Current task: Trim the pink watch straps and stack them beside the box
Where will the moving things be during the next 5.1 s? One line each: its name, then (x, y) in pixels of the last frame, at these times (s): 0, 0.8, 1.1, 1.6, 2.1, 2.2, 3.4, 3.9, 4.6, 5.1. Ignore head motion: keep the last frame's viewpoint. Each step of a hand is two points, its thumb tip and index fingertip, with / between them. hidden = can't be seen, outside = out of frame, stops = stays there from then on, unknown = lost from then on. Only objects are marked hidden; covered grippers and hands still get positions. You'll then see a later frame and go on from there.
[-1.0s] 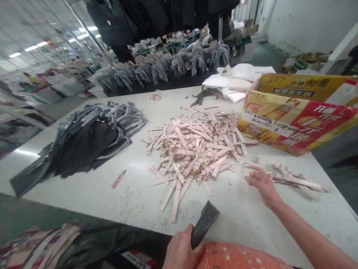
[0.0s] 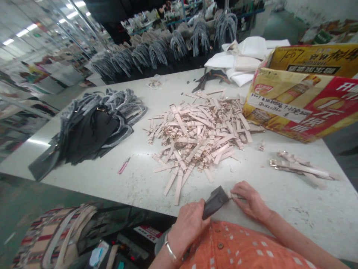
black electric trimmer: (215, 203) (220, 203) (220, 204) (222, 206) (223, 205) (217, 205) (224, 207) (228, 202) (218, 210) (228, 209)
pink watch strap: (241, 197) (250, 194) (250, 193) (248, 199) (249, 199) (247, 199) (249, 198) (252, 197) (250, 199) (251, 200)
left hand: (210, 216)/(204, 210) (213, 216)/(208, 212) (215, 218)/(209, 213) (216, 221)/(210, 217) (216, 219)/(210, 213) (213, 220)/(207, 216) (217, 222)/(213, 215) (221, 217)/(217, 211) (211, 224)/(205, 223) (224, 224)/(215, 217)
right hand: (235, 197)/(230, 195) (238, 198)/(236, 200) (233, 195)/(235, 201) (244, 203)/(238, 198) (243, 202)/(238, 198) (243, 201)/(238, 197) (245, 203)/(239, 193) (244, 202)/(238, 191) (243, 206)/(239, 208) (242, 207)/(241, 205)

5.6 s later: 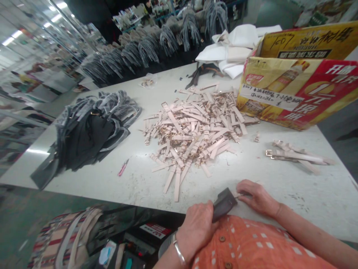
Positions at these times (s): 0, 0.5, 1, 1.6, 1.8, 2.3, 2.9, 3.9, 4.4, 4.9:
black electric trimmer: (223, 205) (221, 201) (218, 202) (212, 196) (204, 200) (197, 203) (197, 205) (211, 200) (211, 198) (213, 198)
pink watch strap: (247, 195) (248, 195) (244, 196) (242, 194) (258, 180) (291, 165) stops
pink watch strap: (205, 169) (205, 169) (205, 169) (205, 169) (205, 169) (205, 169) (214, 178) (234, 193) (234, 192) (238, 193)
left hand: (217, 220)/(211, 214) (213, 215)/(209, 212) (212, 214)/(209, 211) (205, 209)/(203, 207) (197, 214)/(195, 213) (191, 220)/(189, 220) (191, 222)/(190, 222) (205, 215)/(201, 210) (206, 212)/(201, 210) (208, 212)/(203, 208)
right hand: (239, 198)/(239, 196) (240, 197)/(240, 198) (239, 197)/(241, 198) (240, 194)/(238, 193) (258, 180)/(255, 178) (225, 170)/(226, 169) (231, 186)/(234, 187) (231, 195)/(227, 194) (235, 195)/(229, 194) (234, 194)/(232, 192)

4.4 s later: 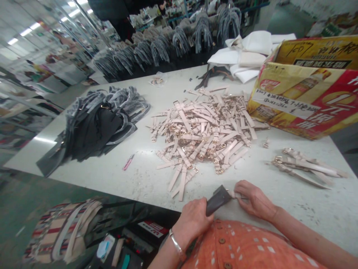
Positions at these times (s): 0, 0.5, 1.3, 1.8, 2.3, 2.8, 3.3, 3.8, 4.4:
black electric trimmer: (218, 200) (220, 200) (222, 201) (225, 202) (229, 203) (227, 201) stops
pink watch strap: (242, 196) (245, 198) (248, 196) (259, 196) (258, 192) (255, 196) (254, 195) (257, 190) (258, 191)
left hand: (212, 214)/(207, 211) (214, 213)/(209, 210) (216, 215)/(211, 212) (219, 216)/(214, 210) stops
right hand: (241, 199)/(235, 197) (241, 198)/(239, 196) (248, 199)/(243, 195) (242, 198)/(246, 201) (241, 191)/(243, 196) (247, 197)/(242, 193) (248, 197)/(242, 193) (245, 196)/(241, 198) (243, 190)/(243, 193)

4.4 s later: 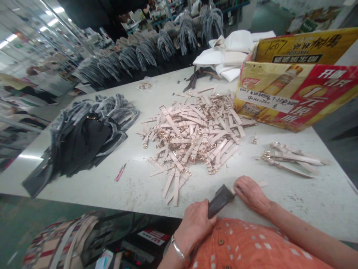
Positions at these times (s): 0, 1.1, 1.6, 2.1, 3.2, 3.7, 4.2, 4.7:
black electric trimmer: (220, 201) (226, 195) (226, 197) (230, 195) (225, 201) (226, 198) (225, 195) (220, 197)
left hand: (214, 216)/(209, 213) (219, 209)/(214, 204) (220, 211)/(215, 206) (223, 208)/(218, 203) (216, 219)/(213, 203) (217, 217)/(216, 207) (216, 216)/(214, 202) (212, 215)/(210, 200)
right hand: (236, 189)/(237, 191) (242, 195)/(235, 189) (244, 192)/(237, 188) (245, 191)/(237, 187) (244, 189)/(236, 188) (242, 186)/(236, 187) (239, 186)/(234, 188) (240, 188)/(233, 187)

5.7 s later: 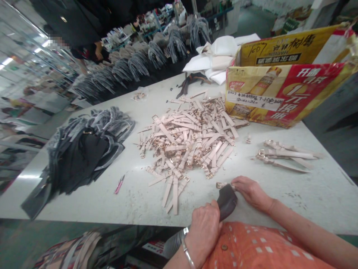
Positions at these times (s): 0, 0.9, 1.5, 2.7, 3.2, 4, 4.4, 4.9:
black electric trimmer: (226, 202) (214, 199) (219, 199) (208, 212) (209, 211) (213, 211) (219, 207) (221, 207)
pink watch strap: (234, 185) (237, 188) (242, 188) (282, 171) stops
pink watch strap: (222, 161) (222, 161) (222, 161) (219, 168) (231, 190) stops
left hand: (217, 223)/(216, 211) (207, 216)/(205, 203) (211, 216)/(208, 207) (202, 229)/(200, 229) (203, 229)/(201, 227) (207, 230)/(203, 225) (214, 224)/(210, 218) (216, 227)/(210, 216)
right hand: (237, 188)/(232, 190) (237, 188)/(232, 190) (236, 189)/(231, 189) (221, 169)/(217, 167) (225, 196)/(222, 194) (231, 196)/(227, 194) (233, 197)/(226, 194) (231, 194)/(226, 194)

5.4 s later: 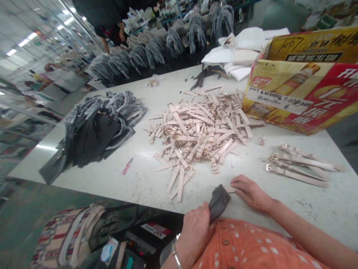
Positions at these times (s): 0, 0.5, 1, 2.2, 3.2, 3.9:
black electric trimmer: (218, 203) (208, 199) (213, 209) (212, 205) (216, 202) (209, 201)
pink watch strap: (235, 190) (236, 190) (239, 195) (242, 188) (242, 188) (239, 188)
left hand: (212, 222)/(207, 214) (203, 215)/(199, 213) (207, 224)/(202, 222) (204, 219)/(201, 219) (209, 217)/(205, 214) (205, 216)/(201, 214)
right hand: (237, 190)/(231, 188) (237, 191)/(234, 193) (236, 198)/(233, 200) (230, 190)/(230, 193) (230, 188)/(229, 189) (236, 192)/(227, 181)

